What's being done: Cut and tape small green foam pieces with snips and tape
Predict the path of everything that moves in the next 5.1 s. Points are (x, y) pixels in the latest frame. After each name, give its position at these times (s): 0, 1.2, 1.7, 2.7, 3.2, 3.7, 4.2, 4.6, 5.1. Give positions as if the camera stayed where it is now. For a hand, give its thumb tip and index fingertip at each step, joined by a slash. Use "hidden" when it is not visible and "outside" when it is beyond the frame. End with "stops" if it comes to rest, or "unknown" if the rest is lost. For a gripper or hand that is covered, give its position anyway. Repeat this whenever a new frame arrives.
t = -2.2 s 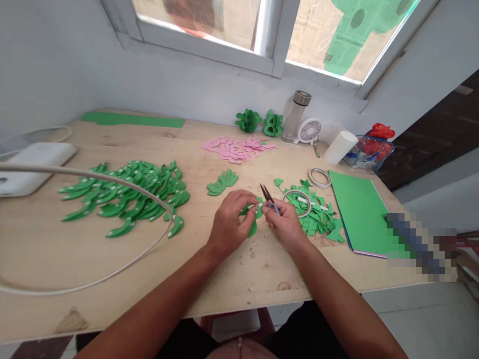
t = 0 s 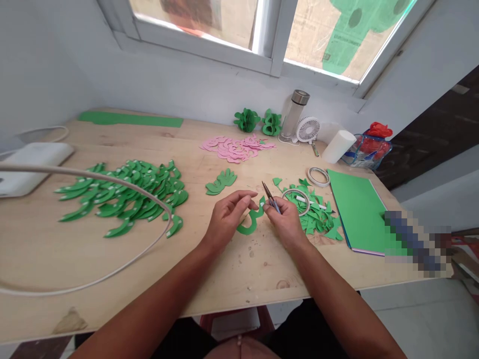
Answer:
blue-handled thread snips: (272, 199) (281, 195) (280, 194) (275, 198) (267, 202) (269, 201) (266, 205) (261, 204) (261, 206)
curved green foam piece with tape bits: (251, 219) (260, 209) (260, 209) (256, 209) (248, 204) (252, 197) (249, 186) (230, 187) (237, 190)
left hand: (253, 200)/(258, 198) (262, 224)/(267, 195) (261, 212)/(266, 204) (254, 207)/(263, 196) (254, 203)/(256, 199) (254, 203)/(258, 200) (253, 201)/(252, 197) (242, 195)/(240, 194) (246, 202)/(251, 199)
right hand: (263, 206)/(266, 213) (270, 199)/(273, 208) (269, 199)/(272, 207) (267, 202)/(267, 205) (260, 209)/(263, 206) (262, 206)/(264, 206) (259, 210)/(261, 206) stops

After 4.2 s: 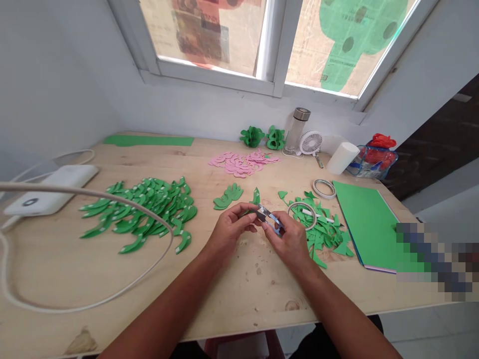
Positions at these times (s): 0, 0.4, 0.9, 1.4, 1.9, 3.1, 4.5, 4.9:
blue-handled thread snips: (272, 219) (267, 219) (267, 221) (267, 221) (265, 222) (270, 218) (321, 236) (321, 236)
curved green foam piece with tape bits: (255, 201) (236, 203) (244, 205) (245, 206) (246, 206) (246, 205) (249, 205) (250, 204)
left hand: (259, 216)/(258, 211) (249, 210)/(246, 209) (253, 217)/(257, 213) (253, 218)/(259, 212) (253, 219)/(257, 215) (253, 216)/(254, 219) (258, 217)/(256, 220) (258, 217)/(256, 220)
right hand: (265, 225)/(267, 220) (264, 225)/(267, 220) (263, 226)/(266, 220) (263, 226)/(267, 223) (262, 226)/(266, 222) (267, 224)/(270, 220) (274, 220)/(270, 218) (264, 216)/(260, 220)

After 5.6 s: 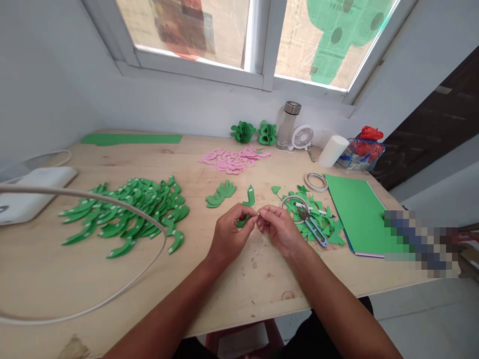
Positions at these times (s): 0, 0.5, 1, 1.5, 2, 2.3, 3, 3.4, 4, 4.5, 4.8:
left hand: (255, 217)/(256, 220) (255, 219)/(257, 220) (255, 218)/(254, 207) (255, 217)/(255, 200) (249, 213)/(255, 197) (254, 212)/(245, 192) (258, 219)/(252, 207) (259, 221)/(254, 208) (258, 223)/(254, 231) (254, 222)/(253, 226) (253, 221)/(252, 226)

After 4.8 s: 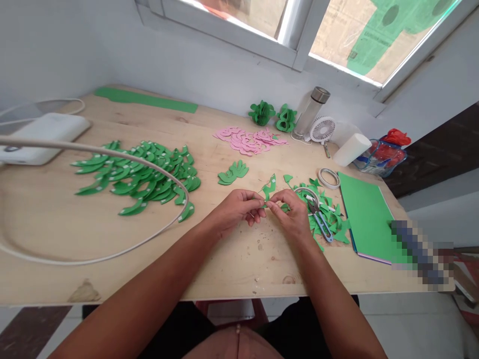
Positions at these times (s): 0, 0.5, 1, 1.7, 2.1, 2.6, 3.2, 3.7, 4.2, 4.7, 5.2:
curved green foam piece with tape bits: (269, 191) (269, 192) (269, 191) (269, 187) (269, 189) (277, 190) (279, 193) (279, 193) (207, 161) (136, 168) hidden
left hand: (267, 206)/(265, 209) (267, 205)/(265, 211) (266, 205)/(264, 210) (271, 200)/(265, 207) (270, 206)/(265, 208) (273, 196)/(270, 201) (271, 210)/(270, 212) (273, 208)/(269, 214) (207, 171)/(204, 184) (142, 176)/(134, 169) (141, 173)/(144, 170)
right hand: (268, 203)/(270, 206) (268, 205)/(270, 208) (267, 206)/(268, 209) (269, 202)/(270, 205) (270, 200)/(271, 205) (276, 197)/(276, 201) (278, 194)/(280, 205) (279, 194)/(279, 204) (279, 195)/(273, 198) stops

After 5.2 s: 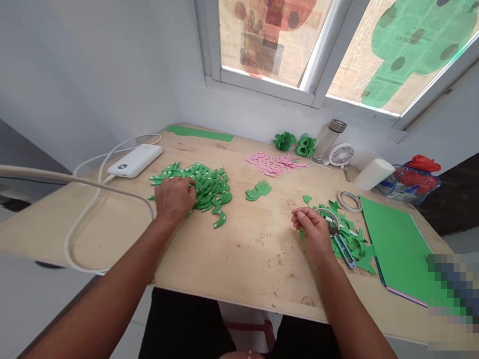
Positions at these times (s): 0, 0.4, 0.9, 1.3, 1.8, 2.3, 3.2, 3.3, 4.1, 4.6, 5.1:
plain curved green foam piece: hidden hidden hidden hidden hidden hidden (265, 205) (266, 204) (289, 217) (290, 221) (289, 208)
left hand: (193, 187)/(194, 185) (193, 183)/(194, 186) (196, 189)/(198, 186) (198, 192)/(207, 189) (248, 194)/(248, 191) (263, 211)/(262, 206) (258, 211)/(263, 211) (260, 209)/(264, 209) (285, 219)/(285, 214) (287, 222)/(282, 229) (289, 212)/(282, 214)
right hand: (298, 213)/(293, 215) (295, 214)/(291, 216) (295, 214)/(291, 216) (297, 213)/(293, 216) (300, 212)/(295, 215) (302, 212)/(297, 214) (301, 211)/(296, 214) (301, 210)/(296, 213) (292, 214)/(292, 225) (290, 216)/(289, 224) (329, 203)/(322, 204)

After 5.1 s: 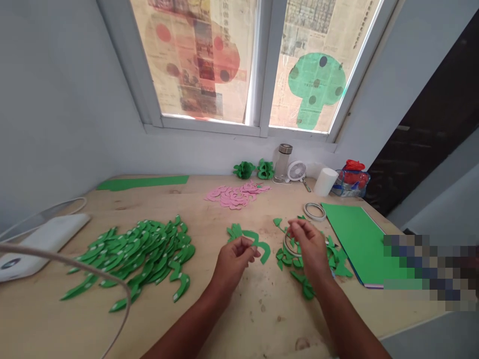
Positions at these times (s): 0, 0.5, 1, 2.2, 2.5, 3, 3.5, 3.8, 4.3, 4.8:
blue-handled thread snips: (318, 258) (317, 257) (313, 247) (328, 247) (328, 248) (331, 247) (308, 220) (293, 223) (293, 228) (291, 231)
plain curved green foam piece: (257, 244) (272, 244) (272, 250) (268, 253) (268, 253) hidden hidden hidden hidden hidden
thin white tape roll: (294, 243) (294, 243) (294, 243) (294, 243) (301, 238) (295, 235) (276, 237) (274, 237) (271, 240) (268, 240)
left hand: (259, 247)/(254, 251) (271, 246)/(266, 247) (267, 252)/(266, 257) (293, 259)/(294, 261) (304, 252)/(303, 253) (295, 250)/(295, 255) (276, 253)/(273, 259) (276, 256)/(273, 262) (279, 260)/(279, 269) (277, 257)/(277, 263)
right hand: (293, 224)/(288, 226) (310, 239)/(307, 238) (311, 251)/(311, 244) (325, 237)/(323, 231) (327, 238)/(323, 230) (332, 238)/(327, 230) (302, 221)/(295, 219) (286, 227)/(285, 230) (285, 240)/(281, 233) (279, 244)/(281, 236)

